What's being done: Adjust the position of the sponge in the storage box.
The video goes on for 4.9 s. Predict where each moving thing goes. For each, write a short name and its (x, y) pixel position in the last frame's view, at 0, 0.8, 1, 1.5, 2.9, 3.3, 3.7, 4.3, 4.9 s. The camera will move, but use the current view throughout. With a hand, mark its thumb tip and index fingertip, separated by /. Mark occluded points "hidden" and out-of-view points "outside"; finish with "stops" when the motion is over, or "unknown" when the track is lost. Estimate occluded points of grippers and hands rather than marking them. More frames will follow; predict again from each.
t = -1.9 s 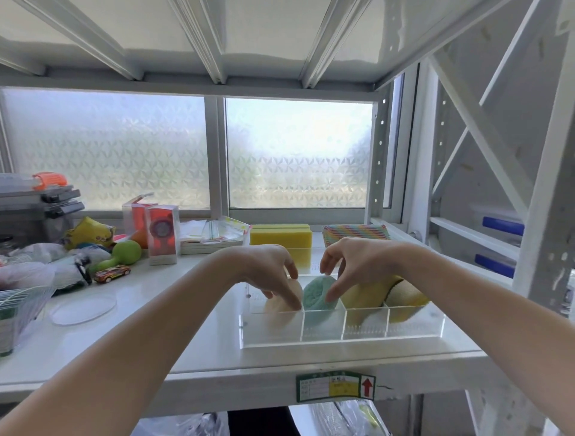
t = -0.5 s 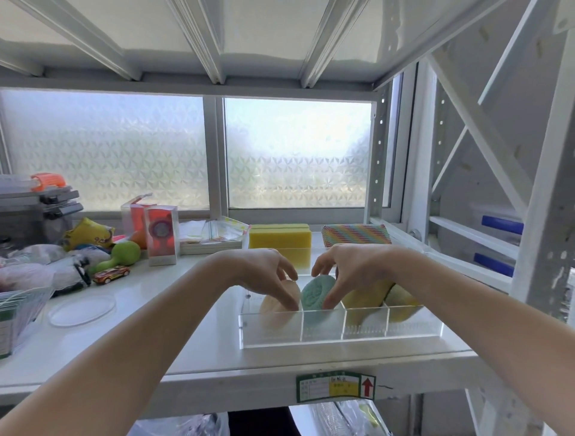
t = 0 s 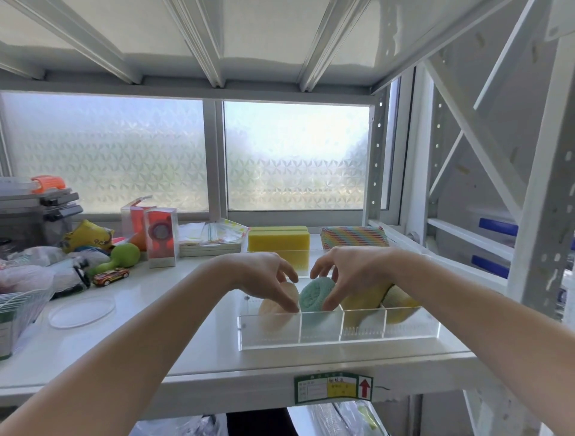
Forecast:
left hand: (302, 307)/(301, 280) (283, 243)/(281, 228) (260, 231)/(250, 202) (257, 239)/(257, 225) (343, 241)/(338, 230) (340, 240)/(338, 233) (349, 234)/(348, 211) (392, 300)/(391, 259) (394, 303)/(395, 266)
right hand: (317, 307)/(306, 276) (299, 255)/(306, 234) (293, 244)/(307, 213) (295, 241)/(299, 224) (370, 244)/(364, 225) (366, 244)/(358, 230) (371, 235)/(367, 216) (411, 296)/(392, 267) (411, 298)/(395, 278)

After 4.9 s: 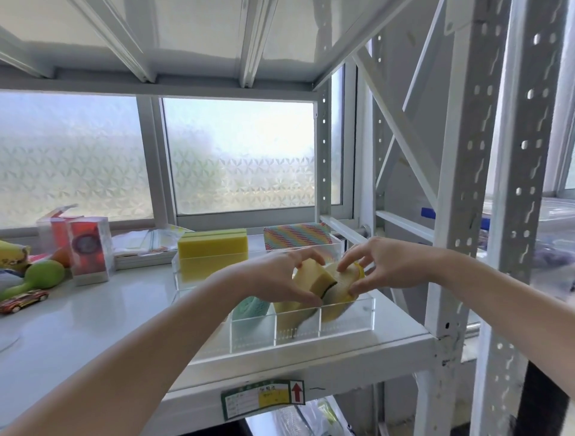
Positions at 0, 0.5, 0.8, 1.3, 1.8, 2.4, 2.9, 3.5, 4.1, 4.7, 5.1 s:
peach round sponge: (212, 318) (212, 318) (212, 318) (202, 331) (205, 329) (205, 331) (205, 325) (205, 326) (198, 322) (211, 315) (214, 316)
left hand: (326, 300)/(330, 262) (315, 288)/(314, 236) (255, 298)/(256, 256) (226, 317)/(224, 300) (221, 325)/(226, 299) (222, 334)/(226, 301) (217, 323)/(227, 299) (215, 314)/(233, 299) (222, 305)/(227, 294) (200, 322)/(230, 291) (215, 323)/(231, 290)
right hand: (343, 293)/(331, 274) (330, 277)/(321, 256) (266, 290)/(260, 259) (238, 314)/(237, 286) (239, 314)/(239, 291) (243, 315)/(240, 291) (242, 315)/(239, 289) (248, 310)/(241, 287) (250, 311)/(240, 289) (256, 308)/(242, 288) (256, 308)/(243, 288)

